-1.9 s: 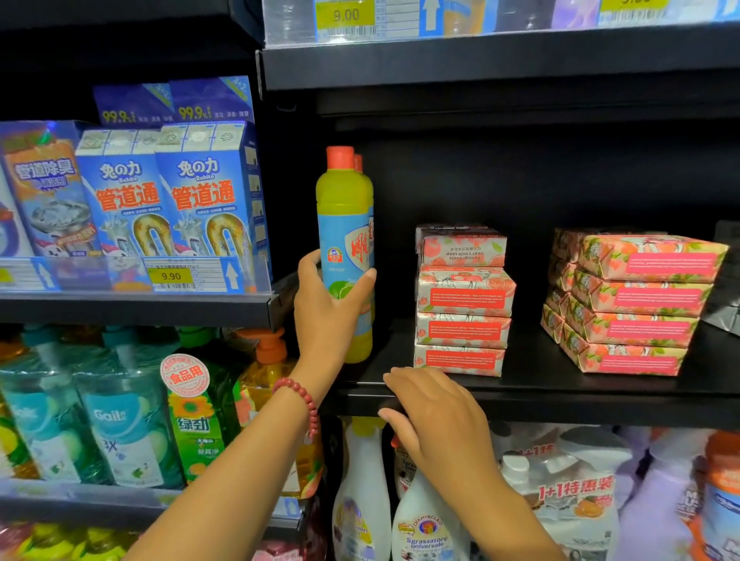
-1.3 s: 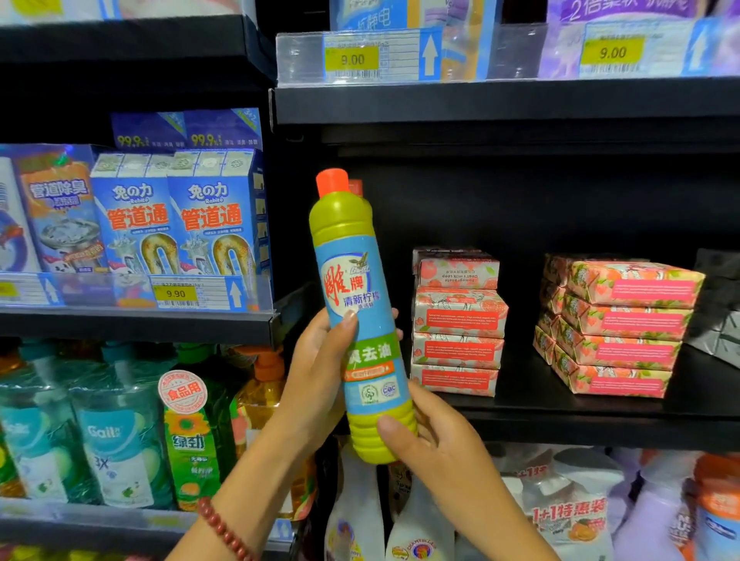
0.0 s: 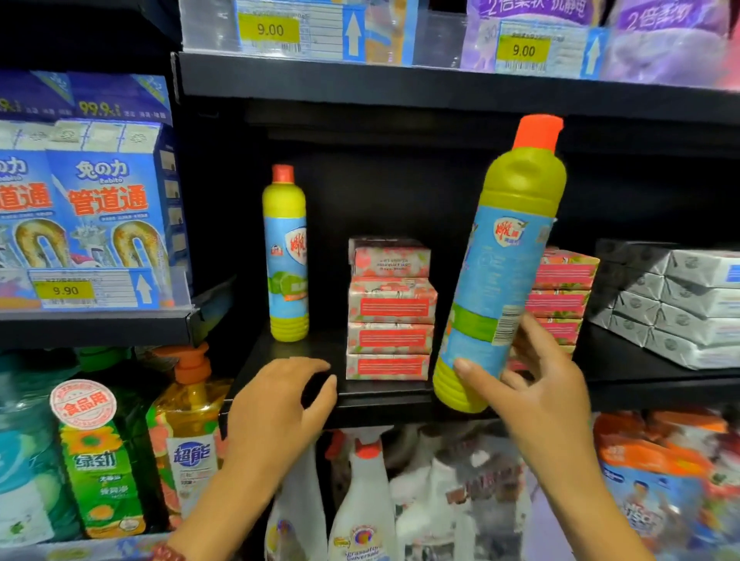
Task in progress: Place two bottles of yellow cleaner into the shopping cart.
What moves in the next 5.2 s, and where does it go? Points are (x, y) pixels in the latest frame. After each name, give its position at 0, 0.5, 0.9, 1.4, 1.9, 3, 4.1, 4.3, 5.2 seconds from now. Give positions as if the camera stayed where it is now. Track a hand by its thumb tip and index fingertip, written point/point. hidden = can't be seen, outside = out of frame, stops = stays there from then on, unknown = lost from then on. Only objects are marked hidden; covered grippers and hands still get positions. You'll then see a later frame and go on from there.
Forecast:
yellow cleaner bottle with red cap: (499, 266) (475, 277) (463, 268) (463, 268) (463, 268) (463, 268) (463, 269) (464, 267) outside
yellow cleaner bottle with red cap: (286, 254) (286, 254) (286, 254) (286, 254) (285, 249) (295, 297) (324, 356) (325, 362) outside
left hand: (332, 381)/(328, 370) (335, 381)/(331, 388) (335, 380)/(329, 384) (332, 375)/(325, 363) (319, 275)/(269, 261) (301, 301)/(331, 293) (357, 362)/(345, 326) (361, 371)/(349, 333) outside/(541, 540)
right hand: (456, 365)/(484, 305) (446, 346)/(482, 302) (438, 333)/(474, 294) (348, 415)/(364, 385) (344, 424)/(356, 398) (346, 401)/(319, 381) (451, 258)/(496, 231) (443, 255)/(500, 227) outside

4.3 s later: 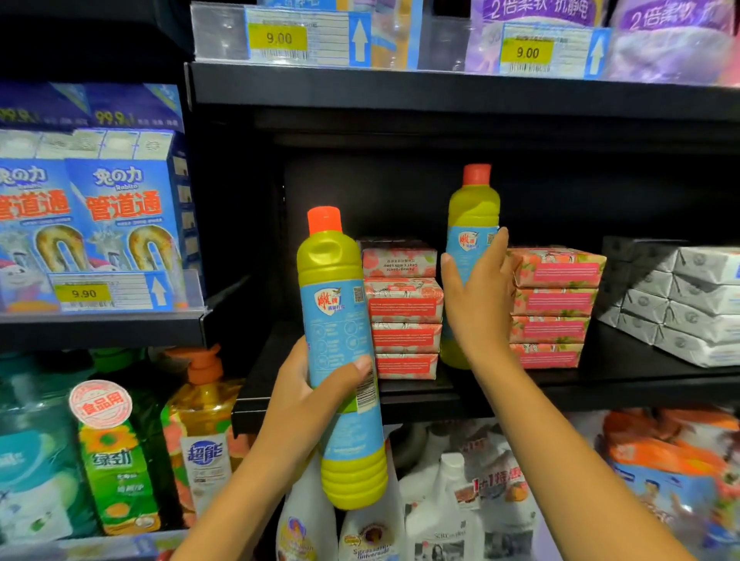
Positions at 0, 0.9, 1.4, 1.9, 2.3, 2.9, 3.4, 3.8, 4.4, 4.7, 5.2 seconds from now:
yellow cleaner bottle with red cap: (471, 266) outside hidden hidden hidden hidden hidden hidden outside outside outside
yellow cleaner bottle with red cap: (341, 359) (527, 548) outside hidden hidden hidden hidden outside outside outside outside
left hand: (371, 370)/(358, 333) outside/(552, 536) outside unknown
right hand: (449, 255)/(506, 226) outside unknown

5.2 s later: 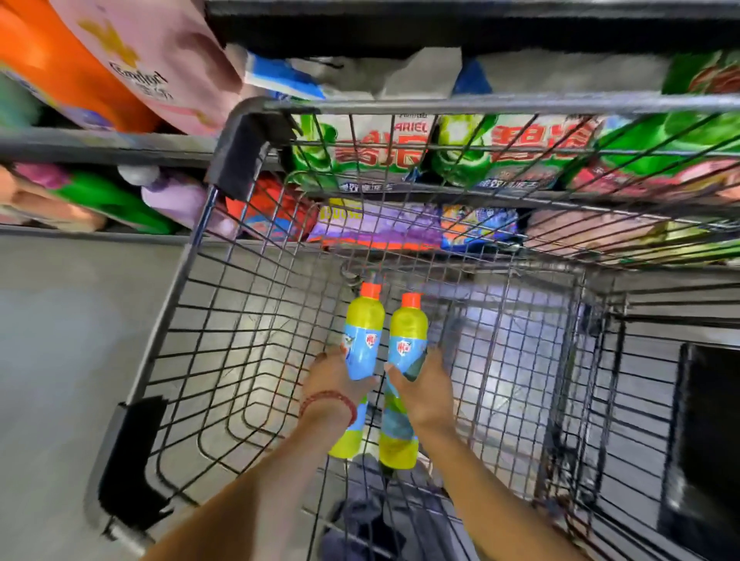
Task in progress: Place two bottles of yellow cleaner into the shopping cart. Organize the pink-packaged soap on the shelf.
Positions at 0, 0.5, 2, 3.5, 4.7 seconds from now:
left hand: (375, 378)/(345, 359) (306, 462)/(303, 412) unknown
right hand: (389, 362)/(417, 357) (406, 485)/(405, 445) unknown

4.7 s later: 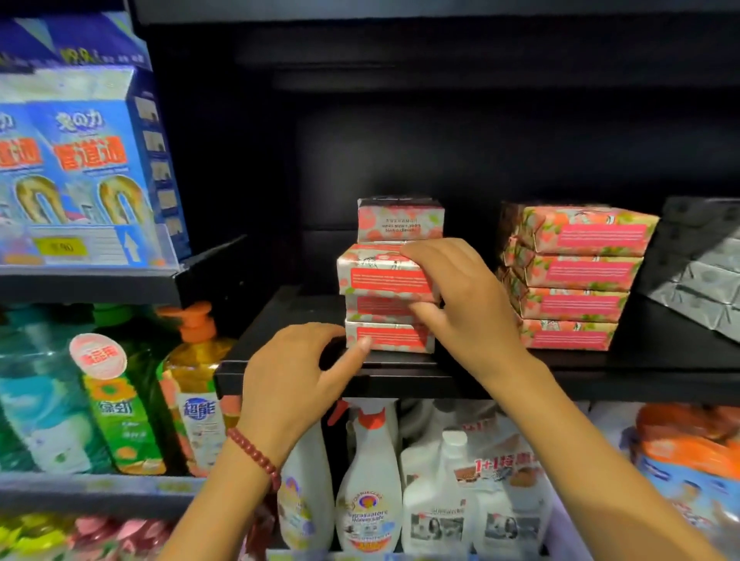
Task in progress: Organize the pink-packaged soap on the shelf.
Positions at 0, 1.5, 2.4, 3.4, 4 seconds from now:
pink and white goat soap bar: (387, 271) (411, 283) (373, 297) (296, 332) (305, 310)
left hand: (364, 329)/(357, 330) (402, 327)/(377, 245) (372, 325)/(342, 265) (287, 358)/(277, 319) (311, 323)/(302, 296)
right hand: (403, 296)/(405, 249) (414, 327)/(428, 247) (384, 315)/(397, 272) (367, 398)/(368, 371) (372, 373)/(375, 343)

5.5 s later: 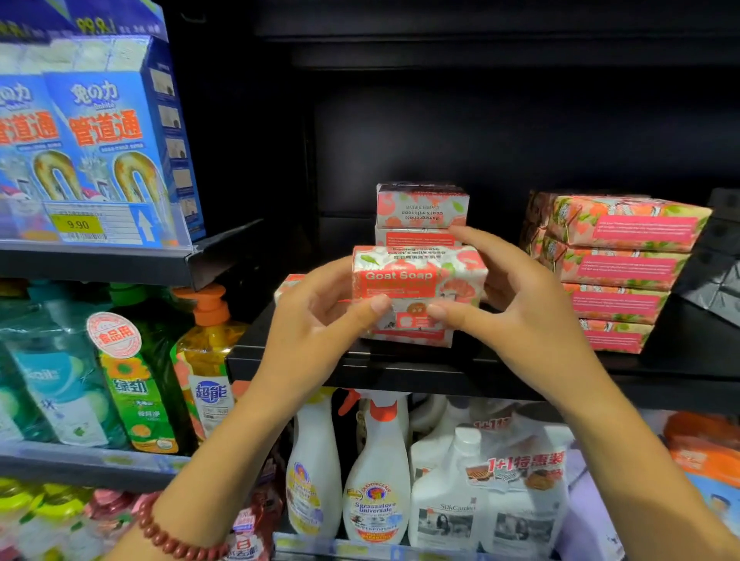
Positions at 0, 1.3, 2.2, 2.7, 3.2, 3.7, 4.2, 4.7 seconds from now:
pink and white goat soap bar: (417, 283) (403, 278) (317, 268) (317, 271) stops
pink and white goat soap bar: (410, 334) (410, 334) (410, 334) (410, 334) (402, 319) (416, 320) (399, 305) (395, 305)
left hand: (391, 298)/(389, 262) (383, 317)/(369, 253) (319, 275)/(308, 253) (301, 274)/(298, 250) (361, 339)/(356, 329) (361, 315)/(357, 308) (381, 303)/(379, 274) (388, 341)/(368, 276)
right hand: (432, 306)/(441, 228) (432, 294)/(442, 255) (390, 386)/(389, 356) (392, 386)/(392, 362) (407, 343)/(415, 293) (412, 348)/(430, 278) (414, 329)/(431, 243) (423, 326)/(424, 267)

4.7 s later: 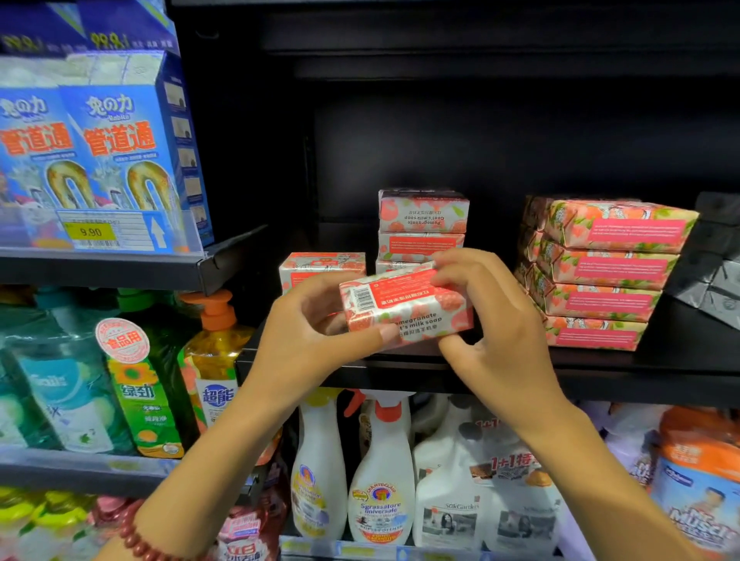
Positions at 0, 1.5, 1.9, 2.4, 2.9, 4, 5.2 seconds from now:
pink and white goat soap bar: (406, 305) (328, 245) (323, 245) stops
pink and white goat soap bar: (423, 214) (423, 214) (423, 214) (423, 214) (417, 228) (424, 311) (384, 294)
left hand: (397, 341)/(375, 279) (334, 256)/(288, 213) (310, 251)/(305, 235) (365, 320)/(358, 302) (393, 346)/(389, 340) (403, 340)/(385, 272) (377, 328)/(350, 257)
right hand: (428, 327)/(429, 269) (391, 374)/(395, 352) (396, 373)/(397, 355) (415, 247)/(430, 199) (441, 242)/(441, 210) (443, 323)/(438, 285) (422, 323)/(433, 281)

